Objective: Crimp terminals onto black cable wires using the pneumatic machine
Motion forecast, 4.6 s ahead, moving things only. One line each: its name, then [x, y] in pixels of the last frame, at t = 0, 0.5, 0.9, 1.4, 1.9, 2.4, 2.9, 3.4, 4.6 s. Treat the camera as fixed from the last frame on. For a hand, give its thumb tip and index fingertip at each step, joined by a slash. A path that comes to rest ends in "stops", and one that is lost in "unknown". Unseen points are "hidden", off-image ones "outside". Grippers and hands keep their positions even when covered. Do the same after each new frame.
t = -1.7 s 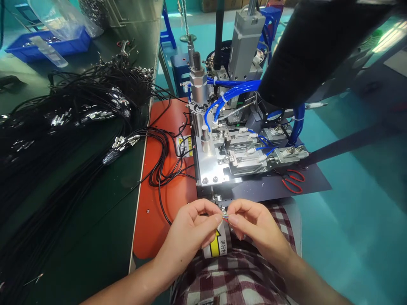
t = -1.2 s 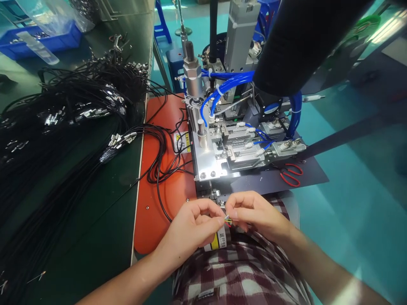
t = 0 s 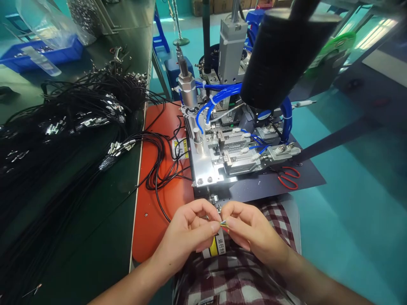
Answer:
black cable with colored wire ends: [157, 197] [158, 196] [158, 198] [157, 198] [157, 200] [157, 201] [156, 202] [154, 199] [141, 195]
left hand: [221, 221]/[218, 223] [218, 216]/[214, 222] [224, 225]/[219, 227] [218, 215]/[214, 221] [217, 212]/[214, 219] [216, 211]/[213, 218] [219, 211]/[214, 220] [215, 212]/[214, 221] [202, 206]/[214, 198]
right hand: [224, 218]/[225, 226] [221, 213]/[222, 223] [224, 215]/[226, 224] [224, 214]/[223, 216] [218, 217]/[220, 226] [217, 211]/[220, 216] [220, 211]/[221, 218] [222, 214]/[222, 221] [220, 195]/[223, 203]

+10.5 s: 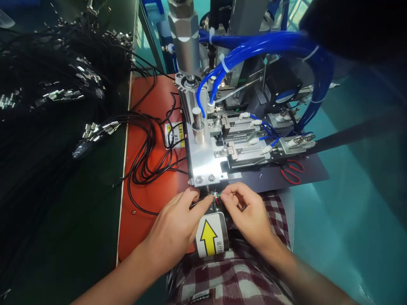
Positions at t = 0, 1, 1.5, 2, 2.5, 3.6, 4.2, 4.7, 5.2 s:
right hand: [223, 195]/[223, 199] [225, 191]/[224, 196] [218, 190]/[222, 200] [219, 190]/[221, 200] [218, 190]/[222, 202] stops

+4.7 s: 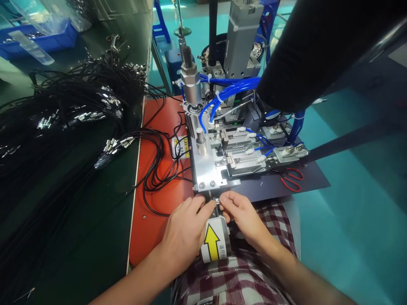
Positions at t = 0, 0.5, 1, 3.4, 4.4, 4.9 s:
black cable with colored wire ends: [144, 197] [144, 196] [144, 197] [152, 213] [149, 209] [150, 209]
left hand: [206, 214]/[214, 205] [207, 215]/[215, 204] [203, 213]/[214, 204] [168, 237]/[181, 227] [219, 223]/[220, 213] [220, 229]/[222, 217]
right hand: [218, 194]/[222, 205] [218, 194]/[221, 207] [219, 194]/[223, 207] [206, 271]/[201, 239] [229, 215]/[225, 223] [223, 221]/[223, 231]

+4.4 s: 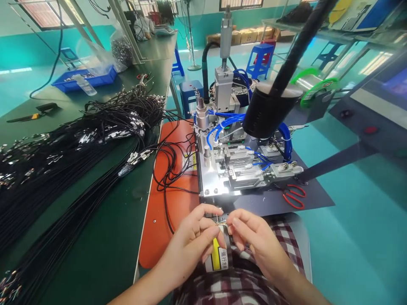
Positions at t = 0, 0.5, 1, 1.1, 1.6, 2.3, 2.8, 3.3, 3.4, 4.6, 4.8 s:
left hand: [222, 224]/[223, 218] [222, 228]/[225, 220] [223, 230]/[225, 222] [222, 229]/[225, 222] [220, 226]/[220, 220] [222, 222]/[220, 228] [223, 224]/[220, 233] stops
right hand: [231, 217]/[228, 227] [225, 222]/[226, 234] [227, 224]/[227, 236] [222, 225]/[224, 235] [222, 230]/[225, 242] [226, 226]/[227, 230] [226, 227]/[228, 233] [223, 227]/[227, 233] [223, 227]/[227, 233] [225, 234]/[226, 241] [226, 229]/[228, 236]

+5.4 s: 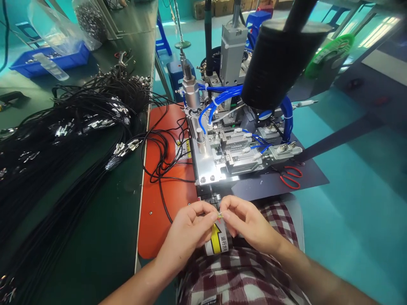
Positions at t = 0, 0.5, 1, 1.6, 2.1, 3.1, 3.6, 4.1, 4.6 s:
right hand: [220, 209]/[225, 218] [223, 208]/[226, 213] [224, 220]/[228, 226] [223, 220]/[227, 224] [216, 214]/[221, 221] [219, 213]/[221, 217] [225, 215]/[225, 221] [224, 210]/[225, 217] [220, 212]/[221, 219]

